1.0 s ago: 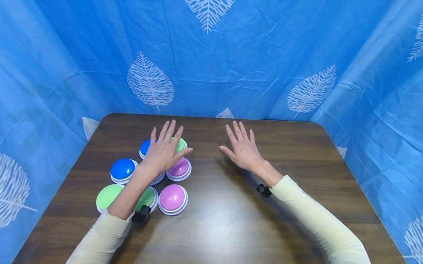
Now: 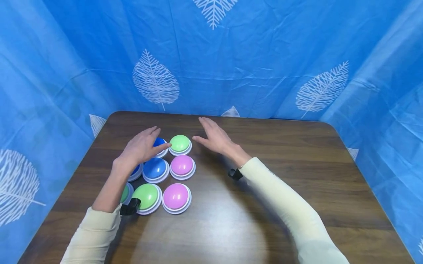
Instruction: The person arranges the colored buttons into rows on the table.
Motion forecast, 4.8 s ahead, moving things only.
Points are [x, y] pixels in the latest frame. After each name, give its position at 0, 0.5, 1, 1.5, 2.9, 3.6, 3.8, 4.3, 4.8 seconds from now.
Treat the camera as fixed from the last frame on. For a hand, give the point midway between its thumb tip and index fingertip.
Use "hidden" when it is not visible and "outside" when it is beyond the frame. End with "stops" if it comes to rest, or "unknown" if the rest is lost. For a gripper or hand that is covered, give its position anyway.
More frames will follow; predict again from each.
green dome button: [180, 144] [180, 144] [180, 145] [180, 145] [182, 143] [194, 142] [198, 142] [208, 144] [214, 146]
left hand: [165, 138] [170, 142] [174, 142] [177, 145] [179, 144] [192, 143] [196, 143] [206, 147] [210, 151]
right hand: [197, 127] [191, 138] [189, 142] [186, 144] [185, 143] [198, 141] [202, 141] [213, 143] [217, 145]

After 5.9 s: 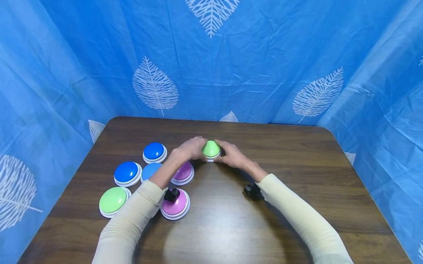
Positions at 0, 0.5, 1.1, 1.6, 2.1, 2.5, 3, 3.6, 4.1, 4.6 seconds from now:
pink dome button: [182, 172] [182, 172] [182, 172] [182, 172] [180, 172] [181, 171] [181, 171] [182, 170] [189, 165] [202, 160]
left hand: [208, 154] [196, 146] [185, 156] [179, 168] [180, 172] [180, 172] [179, 173] [181, 171] [189, 167] [201, 161]
right hand: [215, 149] [213, 147] [195, 157] [188, 169] [185, 173] [183, 172] [181, 171] [182, 170] [190, 165] [203, 159]

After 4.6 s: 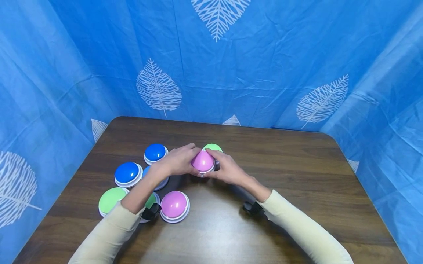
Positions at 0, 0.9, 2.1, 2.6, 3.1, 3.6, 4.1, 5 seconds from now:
pink dome button: [204, 163] [225, 155] [237, 155] stops
left hand: [203, 164] [225, 156] [233, 152] [233, 152] [235, 155] [236, 157] [234, 154] [193, 178]
right hand: [205, 163] [228, 155] [240, 155] [239, 155] [238, 156] [239, 156] [241, 152] [212, 177]

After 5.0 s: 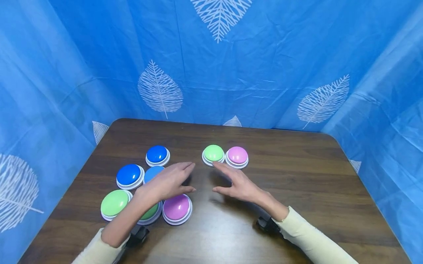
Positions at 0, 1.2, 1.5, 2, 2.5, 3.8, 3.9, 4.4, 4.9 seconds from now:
pink dome button: [177, 208] [177, 207] [177, 207] [178, 206] [186, 198] [228, 176] [231, 174] [242, 171] [252, 169]
left hand: [195, 179] [174, 209] [174, 210] [176, 208] [184, 201] [227, 178] [230, 176] [241, 172] [250, 171]
right hand: [214, 177] [185, 206] [183, 208] [183, 206] [191, 199] [232, 177] [236, 175] [247, 172] [257, 170]

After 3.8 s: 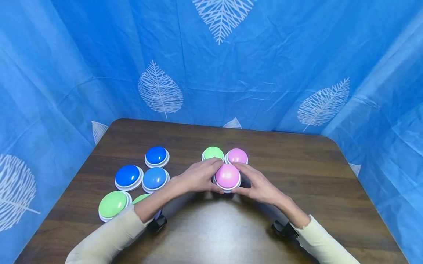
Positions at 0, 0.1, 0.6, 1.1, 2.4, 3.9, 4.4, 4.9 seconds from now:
pink dome button: [227, 177] [230, 176] [242, 173] [251, 171] [263, 164] stops
left hand: [227, 180] [230, 178] [240, 174] [250, 172] [260, 165] [259, 165] [256, 158] [233, 147]
right hand: [232, 179] [236, 177] [246, 174] [257, 172] [267, 164] [266, 164] [263, 157] [240, 149]

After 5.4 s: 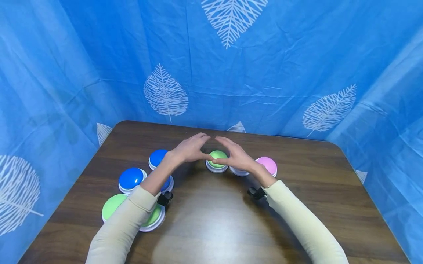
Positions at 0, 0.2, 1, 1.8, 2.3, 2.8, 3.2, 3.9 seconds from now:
dark blue dome button: [159, 159] [159, 159] [159, 159] [161, 159] [161, 159] [162, 159] [162, 158] [176, 155]
left hand: [213, 148] [201, 145] [167, 150] [160, 158] [159, 160] [160, 159] [162, 158] [176, 154]
right hand: [216, 150] [207, 151] [176, 153] [167, 159] [165, 159] [164, 159] [165, 159] [178, 155]

